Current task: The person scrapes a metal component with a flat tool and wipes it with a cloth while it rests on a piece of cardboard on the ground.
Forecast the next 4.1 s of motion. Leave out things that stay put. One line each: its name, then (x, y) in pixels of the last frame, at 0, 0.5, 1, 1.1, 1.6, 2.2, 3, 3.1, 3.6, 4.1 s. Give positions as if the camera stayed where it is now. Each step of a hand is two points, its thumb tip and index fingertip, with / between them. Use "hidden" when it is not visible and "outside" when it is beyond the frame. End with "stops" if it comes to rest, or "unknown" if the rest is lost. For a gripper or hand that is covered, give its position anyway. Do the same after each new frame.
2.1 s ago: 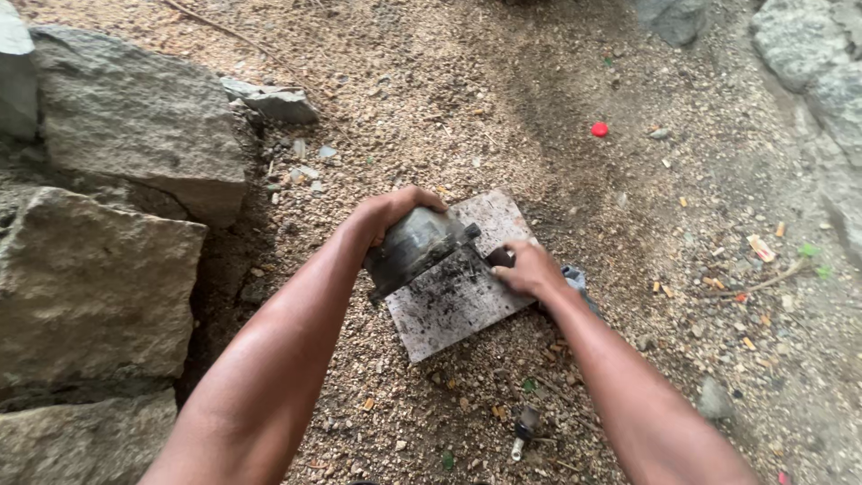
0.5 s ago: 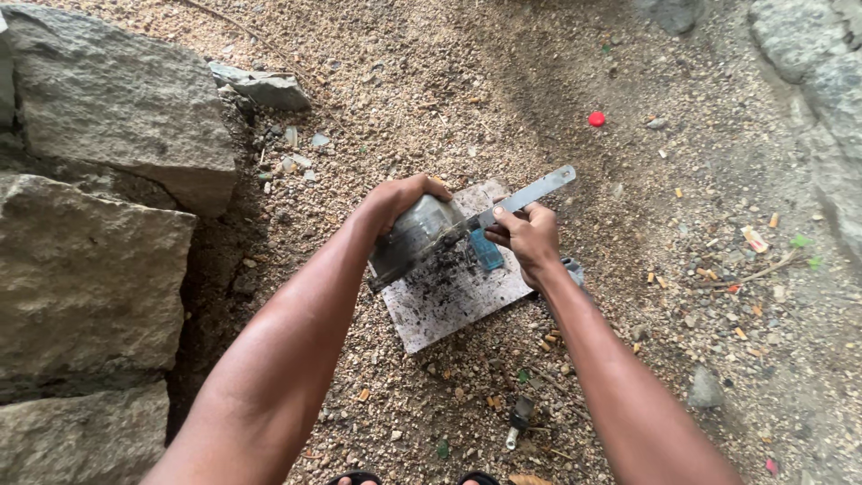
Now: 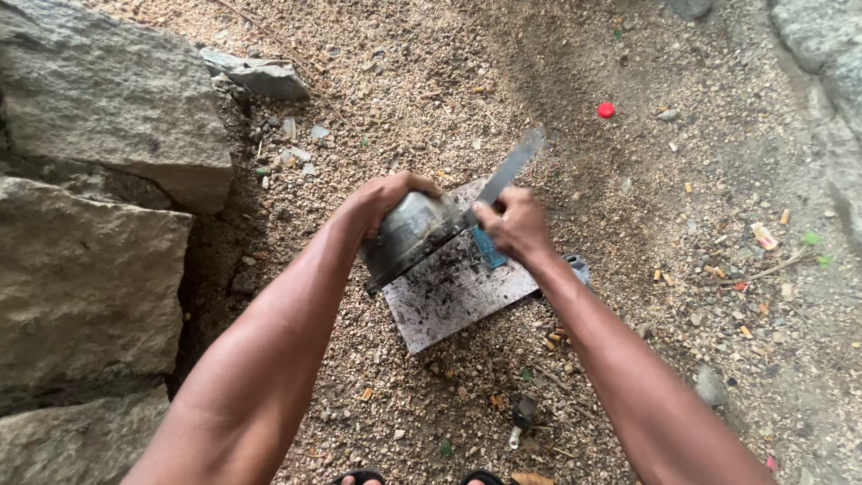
metal cover housing: (411, 238) (416, 240) (416, 242) (415, 240) (422, 243) (419, 242) (428, 242) stops
flat hacksaw blade: (505, 175) (516, 168) (512, 176) (517, 176) (505, 168) (514, 178) (511, 177) (512, 179) (531, 191) (518, 181)
left hand: (436, 190)/(430, 206) (435, 190)/(431, 201) (434, 193)/(440, 197) (434, 192)/(439, 198) (442, 194)/(434, 208) (440, 197)/(444, 199) (448, 197)/(451, 203) stops
right hand: (485, 202)/(494, 213) (491, 195)/(498, 207) (486, 206)/(487, 211) (489, 205)/(490, 211) (488, 204)/(496, 217) (488, 209)/(491, 216) (496, 213)/(499, 224) stops

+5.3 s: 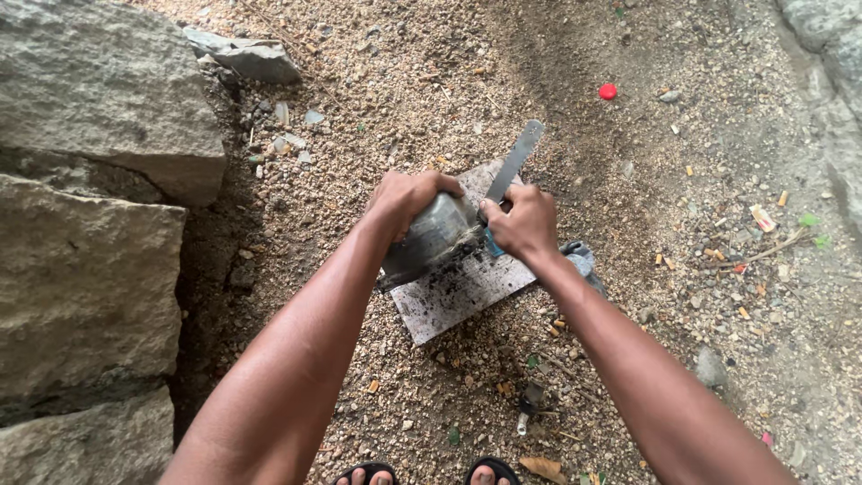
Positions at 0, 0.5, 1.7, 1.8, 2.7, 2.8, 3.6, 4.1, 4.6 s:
flat hacksaw blade: (512, 164) (540, 185) (522, 186) (525, 187) (550, 169) (584, 157) (521, 185) (590, 153) (527, 176)
left hand: (454, 190)/(451, 195) (447, 186)/(449, 191) (441, 186)/(425, 193) (441, 185)/(423, 194) (442, 186)/(434, 197) (441, 185)/(431, 196) (440, 186)/(430, 196) (436, 187)/(423, 200) (442, 186)/(436, 192)
right hand: (494, 202)/(495, 207) (502, 204)/(503, 209) (484, 210)/(496, 229) (488, 210)/(490, 218) (508, 186)/(508, 195) (512, 187)/(509, 198) (488, 204)/(487, 210) (519, 174)/(515, 186) (493, 199)/(495, 205)

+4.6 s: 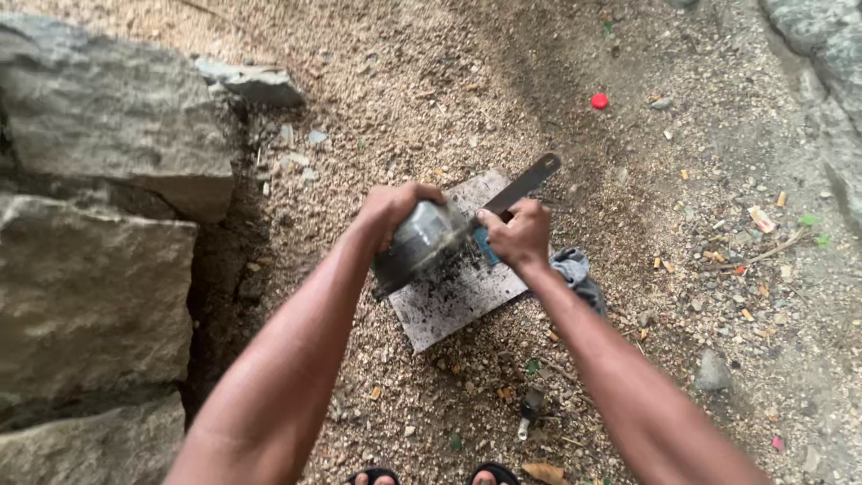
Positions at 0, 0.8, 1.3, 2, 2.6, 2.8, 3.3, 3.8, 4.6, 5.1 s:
flat hacksaw blade: (520, 186) (552, 167) (514, 191) (533, 196) (526, 219) (518, 214) (497, 224) (503, 216) (521, 218) (513, 229)
right hand: (488, 209)/(491, 214) (506, 199)/(507, 207) (498, 213)/(498, 216) (496, 220)/(507, 233) (499, 228)/(500, 218) (498, 229)/(500, 223) (500, 234)/(507, 242) (493, 234)/(494, 232) stops

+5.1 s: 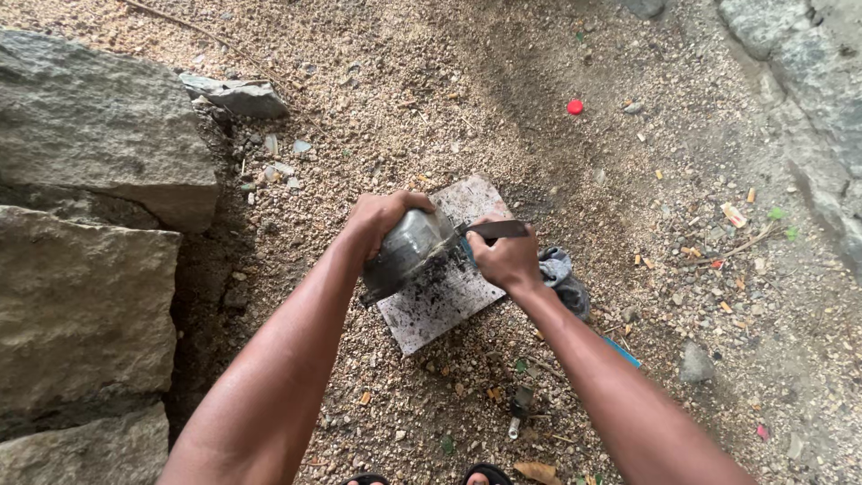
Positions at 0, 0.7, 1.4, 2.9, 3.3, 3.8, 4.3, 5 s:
flat hacksaw blade: (494, 230) (492, 217) (505, 214) (506, 224) (491, 223) (528, 213) (479, 243) (479, 243)
grey cloth rag: (563, 279) (563, 279) (563, 279) (563, 279) (563, 279) (563, 279) (563, 279) (458, 229)
left hand: (425, 207)/(422, 213) (429, 208)/(423, 215) (430, 210)/(416, 220) (434, 209)/(411, 223) (433, 212)/(410, 226) (432, 212)/(409, 222) stops
right hand: (476, 237)/(474, 237) (479, 231)/(479, 234) (471, 223)/(475, 217) (476, 228)/(480, 224) (475, 225)/(477, 226) (486, 222)/(492, 229) (532, 265)/(548, 241) (460, 209)/(464, 214)

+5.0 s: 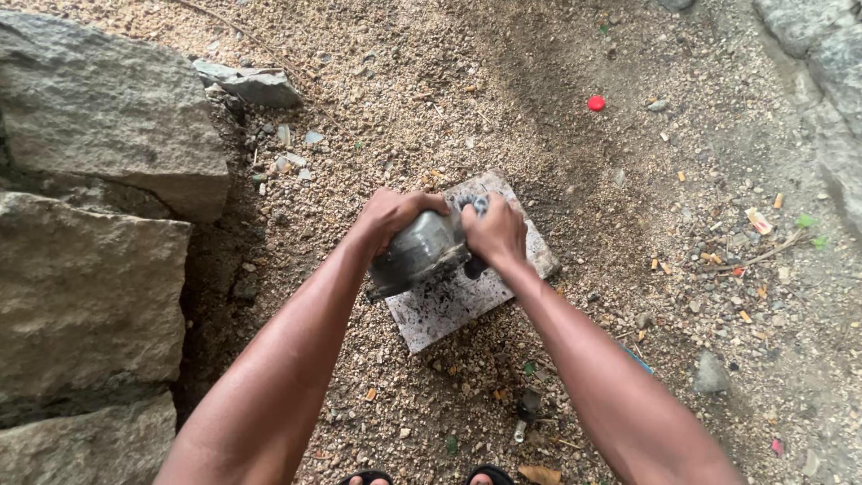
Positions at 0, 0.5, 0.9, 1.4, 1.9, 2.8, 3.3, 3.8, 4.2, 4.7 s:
flat hacksaw blade: (492, 242) (492, 242) (492, 242) (486, 222) hidden hidden (504, 264) stops
grey cloth rag: (471, 229) (466, 261) (575, 279) (585, 290) stops
small blue-backed sandpaper piece: hidden hidden hidden hidden (480, 224) (472, 240) (510, 227) (477, 238) (479, 229) (516, 230)
right hand: (474, 207)/(477, 212) (464, 215)/(465, 202) (516, 252)/(540, 256) (496, 244)/(497, 246) (488, 238)/(488, 229) (491, 237)/(477, 226) (512, 220)/(500, 219) (505, 228)/(490, 224) (497, 236)/(475, 228) (518, 232)/(503, 227)

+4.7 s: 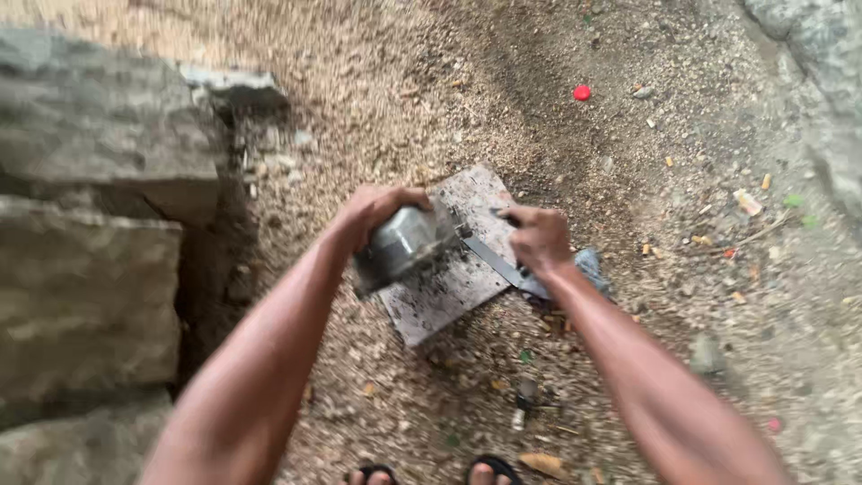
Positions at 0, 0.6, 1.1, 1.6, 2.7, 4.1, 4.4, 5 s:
small blue-backed sandpaper piece: (506, 217) (463, 218) (470, 220) (466, 209) (464, 216) (512, 220) (515, 233) (471, 219)
right hand: (510, 219)/(495, 215) (481, 226)/(460, 227) (476, 232)/(463, 216) (466, 213)/(467, 208) (472, 220)/(467, 204) (508, 212)/(500, 222) (502, 233)/(504, 223) (471, 228)/(465, 209)

